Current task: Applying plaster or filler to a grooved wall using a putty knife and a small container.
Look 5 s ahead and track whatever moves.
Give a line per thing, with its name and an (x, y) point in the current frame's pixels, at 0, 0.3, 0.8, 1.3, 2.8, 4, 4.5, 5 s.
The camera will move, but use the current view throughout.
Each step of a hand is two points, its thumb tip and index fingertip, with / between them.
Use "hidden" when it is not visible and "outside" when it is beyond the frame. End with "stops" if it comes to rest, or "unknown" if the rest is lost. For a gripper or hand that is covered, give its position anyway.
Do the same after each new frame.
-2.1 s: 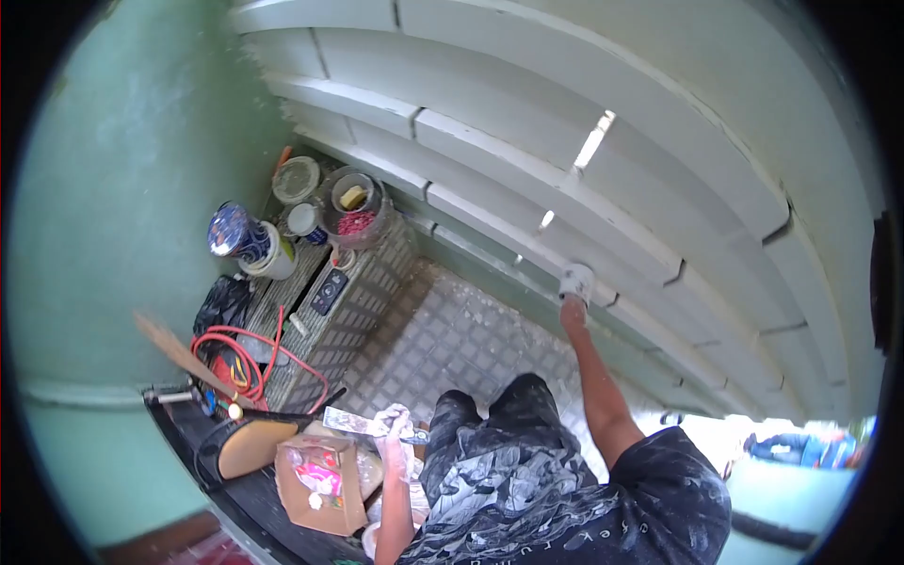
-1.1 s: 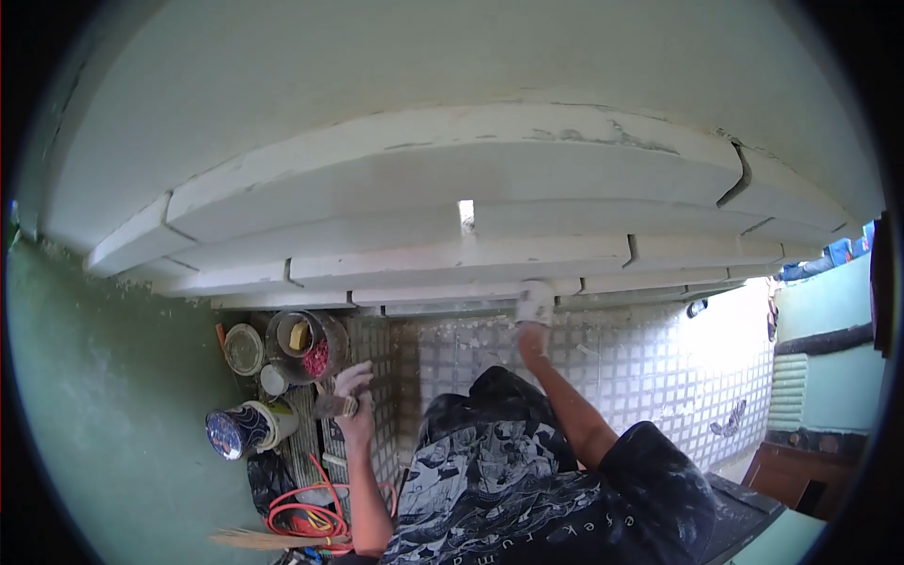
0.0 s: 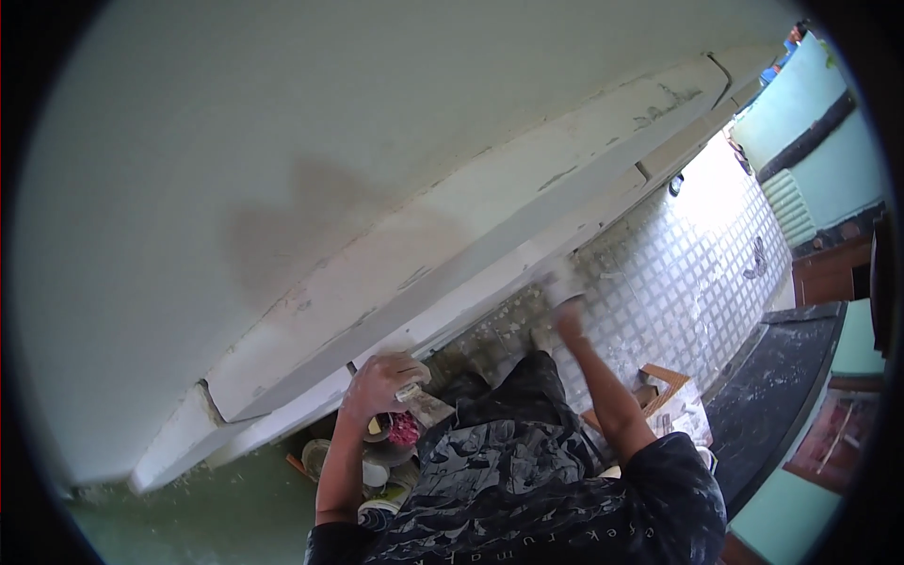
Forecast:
metal putty knife: (421, 404) (401, 396) (390, 392) (398, 389) (426, 354) (458, 332) (442, 342) (447, 314)
curled white sandpaper pad: (561, 284) (446, 355) (553, 290) (604, 261) (564, 265) (550, 284) (506, 312) (501, 318)
left hand: (408, 400)/(420, 380) (407, 399)/(412, 385) (409, 395)/(409, 384) (416, 392)/(416, 383) (443, 344)/(451, 340) (466, 337)/(472, 331) (454, 348)/(459, 343) (458, 329)/(460, 333)
right hand: (564, 310)/(566, 300) (448, 368)/(434, 356) (538, 308)/(540, 295) (587, 282)/(590, 278) (564, 265)/(559, 252) (552, 275)/(548, 268) (509, 309)/(503, 301) (492, 323)/(491, 317)

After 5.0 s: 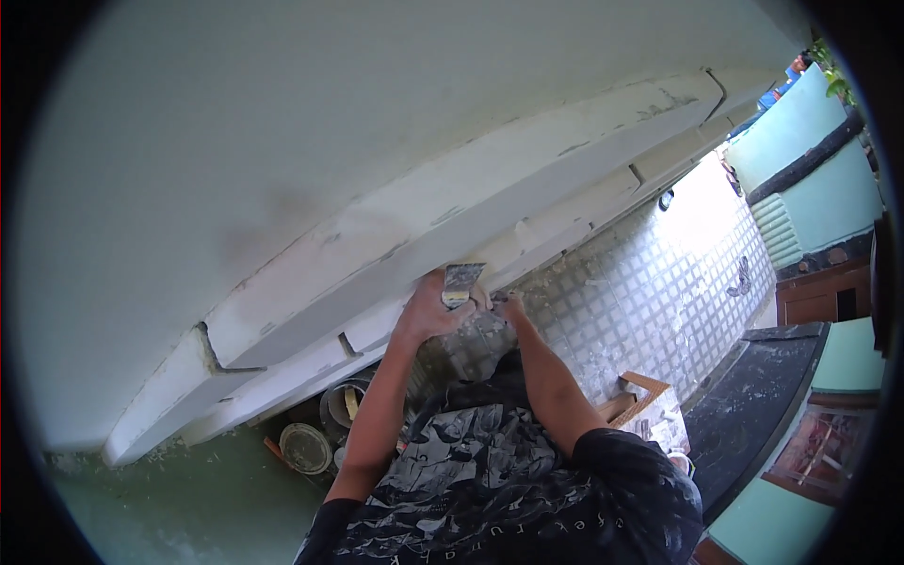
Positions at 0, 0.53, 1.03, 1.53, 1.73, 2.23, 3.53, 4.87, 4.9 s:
metal putty knife: (459, 285) (476, 271) (475, 266) (476, 262) (476, 262) (473, 265) (443, 279) (477, 279) (483, 275)
curled white sandpaper pad: (497, 307) (448, 335) (442, 335) (441, 331) (441, 328) (450, 326) (490, 304) (556, 264) (561, 264)
left hand: (468, 302)/(470, 306) (481, 299)/(490, 302) (479, 297)/(485, 306) (481, 293)/(486, 301) (481, 292)/(486, 300) (480, 295)/(485, 302) (465, 297)/(472, 304) (513, 286)/(509, 292) (517, 285)/(513, 291)
right hand: (488, 311)/(487, 304) (435, 321)/(434, 315) (435, 320)/(434, 314) (434, 314)/(433, 307) (431, 312)/(430, 304) (431, 305)/(430, 297) (493, 297)/(493, 291) (548, 261)/(552, 251) (553, 262)/(556, 251)

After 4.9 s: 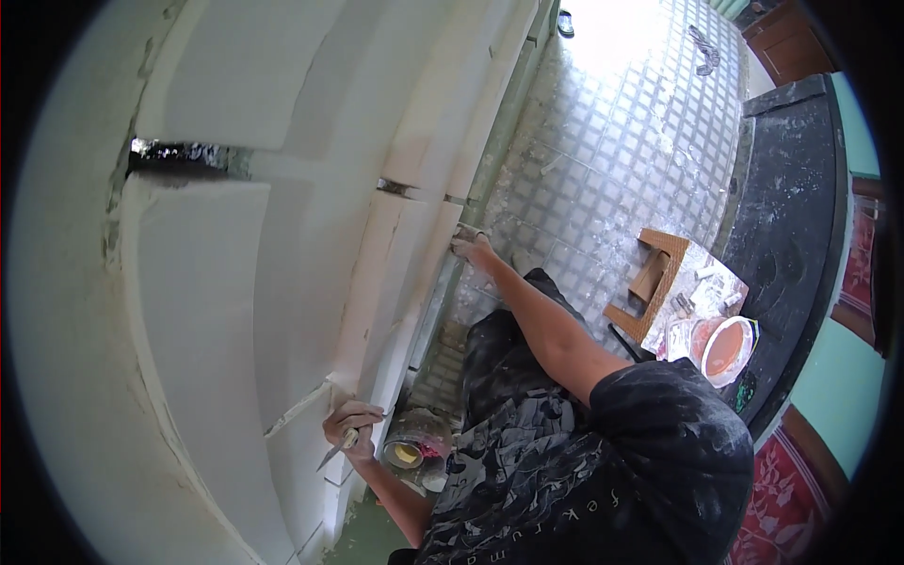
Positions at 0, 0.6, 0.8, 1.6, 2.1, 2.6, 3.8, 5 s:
metal putty knife: (338, 446) (332, 450) (331, 460) (336, 476) (372, 493) (368, 479) (365, 494) (354, 494)
curled white sandpaper pad: (465, 237) (459, 234) (457, 242) (472, 251) (460, 293) (413, 376) (570, 268) (474, 221)
left hand: (373, 416)/(376, 418) (363, 422)/(370, 424) (362, 427)/(369, 430) (369, 449)/(374, 449) (361, 485)/(346, 481) (365, 478)/(353, 484) (356, 485)/(356, 485) (356, 480)/(332, 496)
right hand: (454, 245)/(452, 228) (455, 244)/(446, 236) (456, 248)/(449, 241) (477, 258)/(462, 242) (462, 293)/(448, 287) (437, 376)/(429, 371) (567, 273)/(562, 260) (482, 196)/(462, 203)

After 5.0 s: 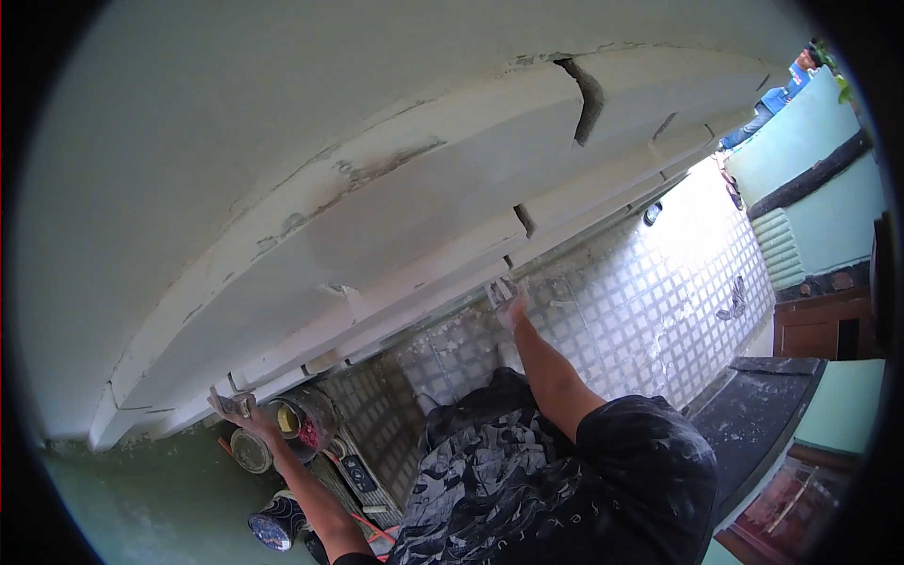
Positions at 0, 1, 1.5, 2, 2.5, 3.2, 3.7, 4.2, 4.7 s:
metal putty knife: (233, 405) (250, 400) (262, 402) (260, 401) (293, 390) (300, 382) (275, 417) (273, 395) (281, 395)
curled white sandpaper pad: (500, 294) (480, 305) (336, 395) (394, 362) (533, 351) (511, 289) (494, 304) (425, 355) (361, 394)
left hand: (245, 396)/(213, 390) (254, 391)/(250, 383) (260, 393)/(261, 388) (262, 394)/(262, 388) (279, 393)/(282, 388) (298, 373)/(301, 372) (269, 397)/(269, 398) (269, 386)/(262, 389) (279, 394)/(267, 392)
right hand: (521, 282)/(503, 275) (475, 304)/(475, 293) (358, 392)/(348, 387) (415, 377)/(407, 371) (525, 353)/(526, 343) (509, 287)/(511, 276) (501, 306)/(496, 297) (426, 352)/(417, 341) (347, 396)/(337, 393)

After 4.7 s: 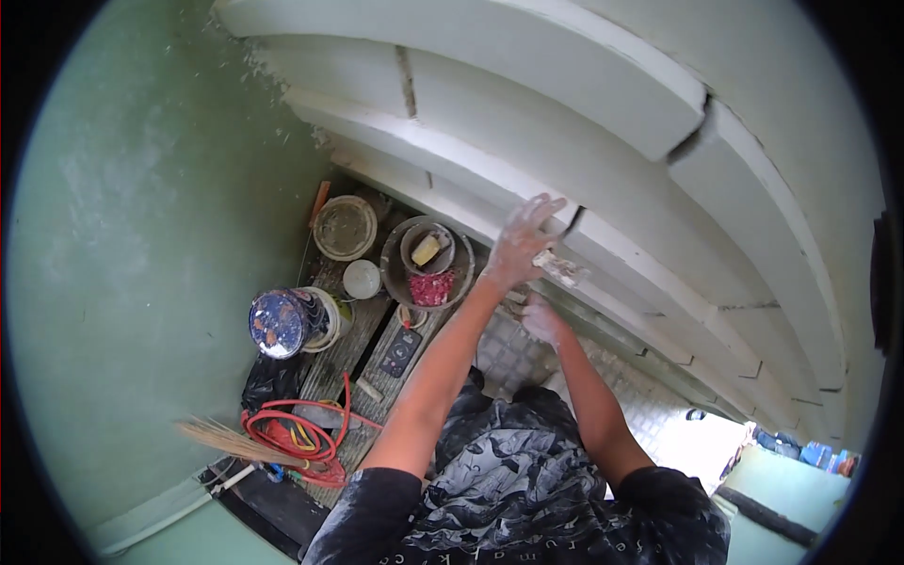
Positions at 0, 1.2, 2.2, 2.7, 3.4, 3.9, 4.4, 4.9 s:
metal putty knife: (558, 267) (486, 328) (585, 360) (647, 369) (574, 289) (585, 293) (583, 296) (592, 299)
curled white sandpaper pad: (535, 319) (615, 395) (605, 348) (490, 314) (509, 256) (388, 195) (535, 280) (381, 183)
left hand: (550, 261)/(551, 248) (502, 342)/(504, 336) (584, 355)/(585, 351) (497, 322)/(486, 312) (504, 279)/(515, 260) (402, 224)/(400, 225) (520, 301)/(528, 283) (395, 200)/(393, 204)
right hand: (523, 307)/(513, 292) (607, 399)/(610, 393) (588, 392)/(593, 374) (641, 384)/(646, 364) (626, 270)/(626, 260) (627, 268)/(633, 265) stops

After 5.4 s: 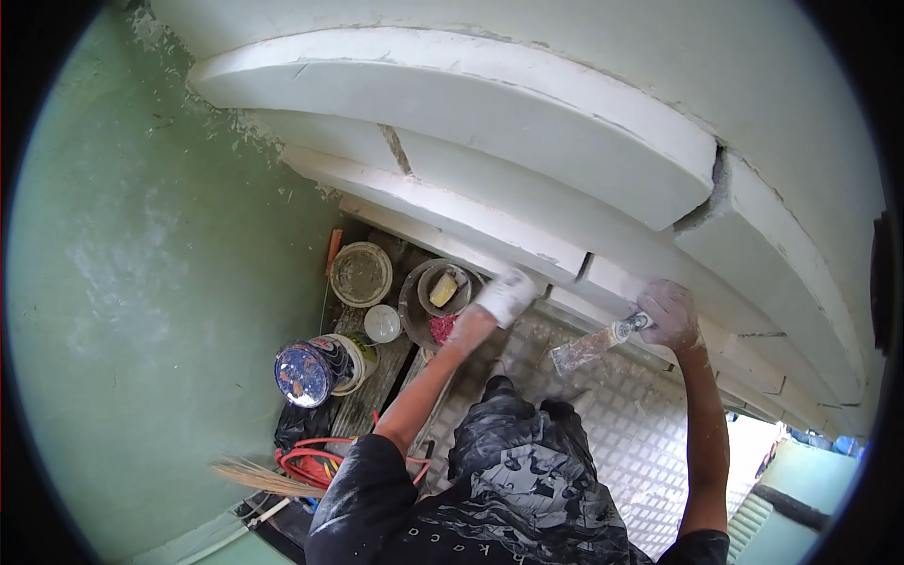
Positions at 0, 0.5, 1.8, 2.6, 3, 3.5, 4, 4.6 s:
metal putty knife: (599, 342) (596, 342) (569, 341) (584, 336) (579, 333) (577, 334) (587, 339) (598, 340)
curled white sandpaper pad: (507, 295) (527, 325) (482, 283) (626, 369) (570, 377) (542, 396) (481, 395) (413, 260)
left hand: (495, 312)/(500, 300) (494, 337)/(491, 337) (518, 302)/(509, 290) (606, 387)/(611, 377) (575, 385)/(571, 376) (548, 402)/(536, 389) (484, 402)/(474, 388) (419, 262)/(410, 254)
right hand: (636, 311)/(643, 304) (633, 313)/(641, 304) (629, 314)/(633, 302) (626, 310)/(628, 298) (624, 307)/(625, 301) (622, 297)/(622, 296) (630, 304)/(628, 299) (637, 312)/(641, 305)

